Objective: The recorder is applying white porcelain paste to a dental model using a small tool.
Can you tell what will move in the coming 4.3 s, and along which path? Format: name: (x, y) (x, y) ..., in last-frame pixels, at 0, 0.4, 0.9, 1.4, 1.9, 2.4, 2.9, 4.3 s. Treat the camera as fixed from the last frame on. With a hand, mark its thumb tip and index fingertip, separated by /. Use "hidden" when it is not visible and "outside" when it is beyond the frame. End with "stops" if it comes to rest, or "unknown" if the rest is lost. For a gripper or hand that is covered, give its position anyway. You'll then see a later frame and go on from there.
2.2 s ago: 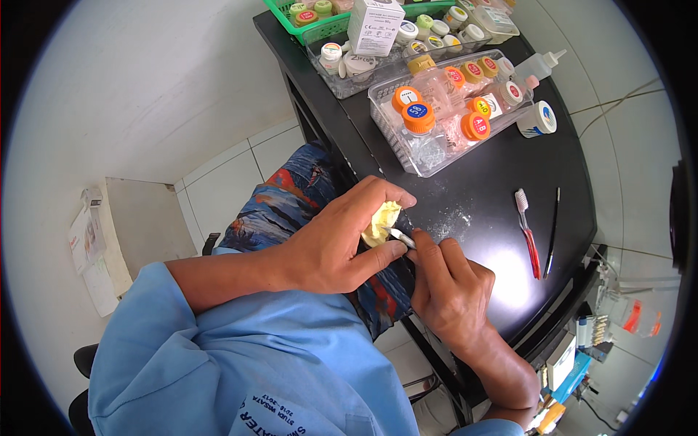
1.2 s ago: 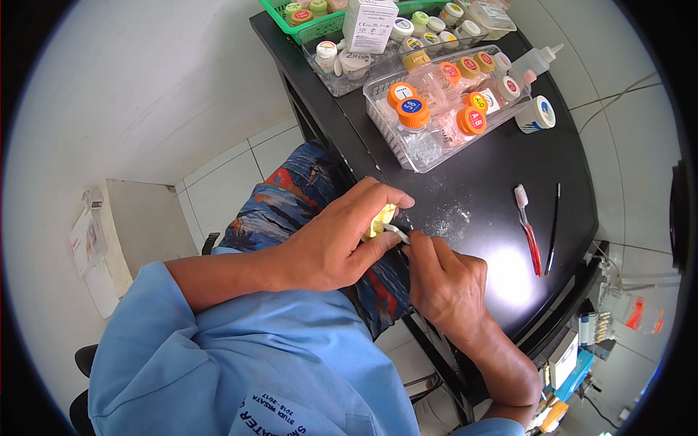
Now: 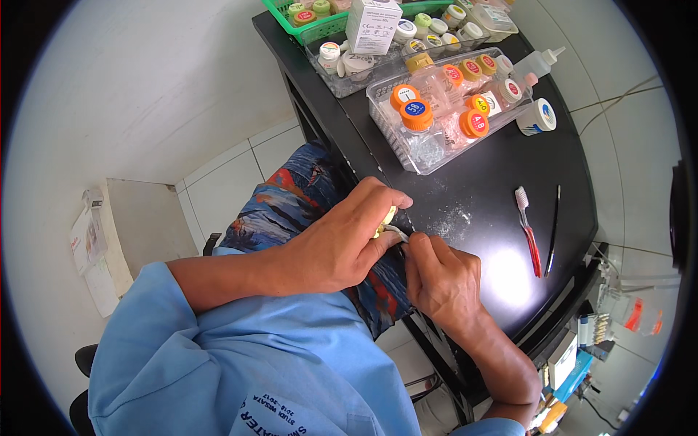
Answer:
yellow dental model: (386, 219) (383, 220) (378, 221) (316, 174) (268, 179) (281, 165) (351, 168) (319, 187)
small metal carving knife: (400, 234) (401, 236) (405, 235) (402, 206) (344, 205) (330, 230) (307, 280) (349, 205)
left hand: (391, 236)/(408, 203) (391, 240)/(405, 206) (393, 239)/(406, 202) (347, 217)/(347, 139) (298, 210)/(292, 147) (301, 194)/(299, 129) (354, 192)/(372, 129) (340, 210)/(340, 168)
right hand: (413, 252)/(416, 249) (412, 254)/(414, 248) (413, 250)/(416, 247) (406, 221)/(413, 216) (349, 217)/(352, 216) (338, 238)/(345, 233) (317, 285)/(329, 271) (355, 217)/(372, 226)

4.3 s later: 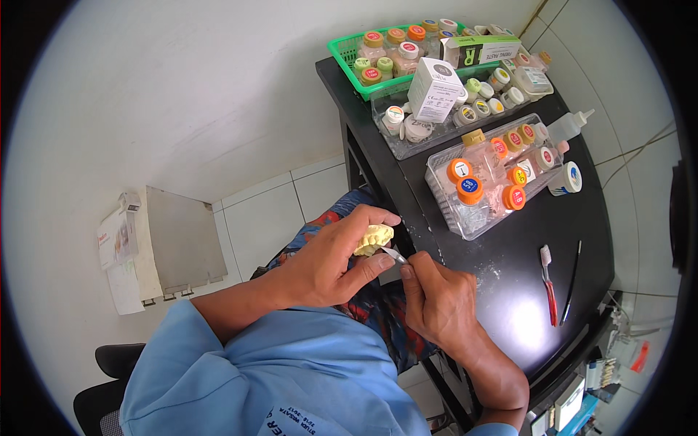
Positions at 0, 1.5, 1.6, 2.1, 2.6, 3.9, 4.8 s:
left hand: (391, 262)/(393, 224) (393, 255)/(386, 233) (393, 257)/(385, 235) (390, 254)/(387, 227) (392, 256)/(383, 233) stops

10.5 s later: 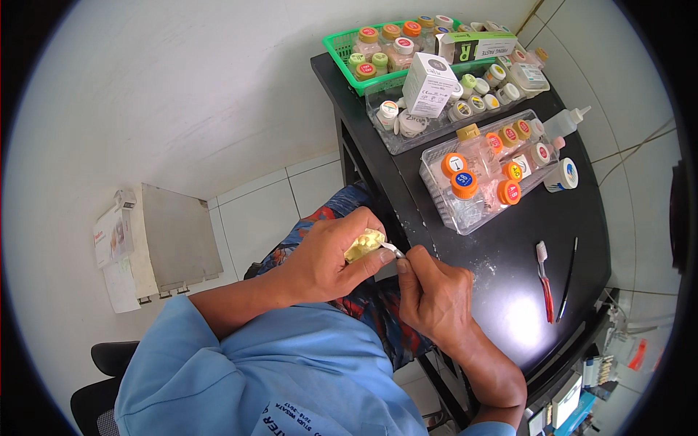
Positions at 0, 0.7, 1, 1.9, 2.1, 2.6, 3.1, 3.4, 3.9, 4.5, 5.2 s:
yellow dental model: (365, 244) (365, 247) (365, 248) (371, 233) (372, 231) (373, 233) (373, 233) (366, 234) (361, 233) stops
left hand: (389, 256)/(377, 242) (392, 261)/(377, 247) (392, 261)/(378, 248) (384, 258)/(393, 220) (380, 254)/(394, 211) (386, 252)/(393, 219) (383, 247)/(386, 223) (380, 245)/(383, 223) (377, 244)/(378, 214) (379, 246)/(380, 216) (381, 243)/(376, 224)

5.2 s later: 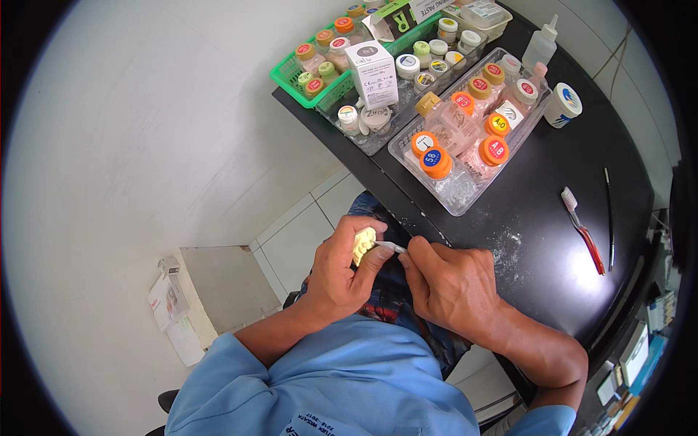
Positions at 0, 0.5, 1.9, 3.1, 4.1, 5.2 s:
left hand: (388, 246)/(379, 229) (389, 246)/(378, 229) (388, 248)/(381, 234) (391, 257)/(393, 221) (390, 254)/(395, 227) (390, 255)/(392, 229)

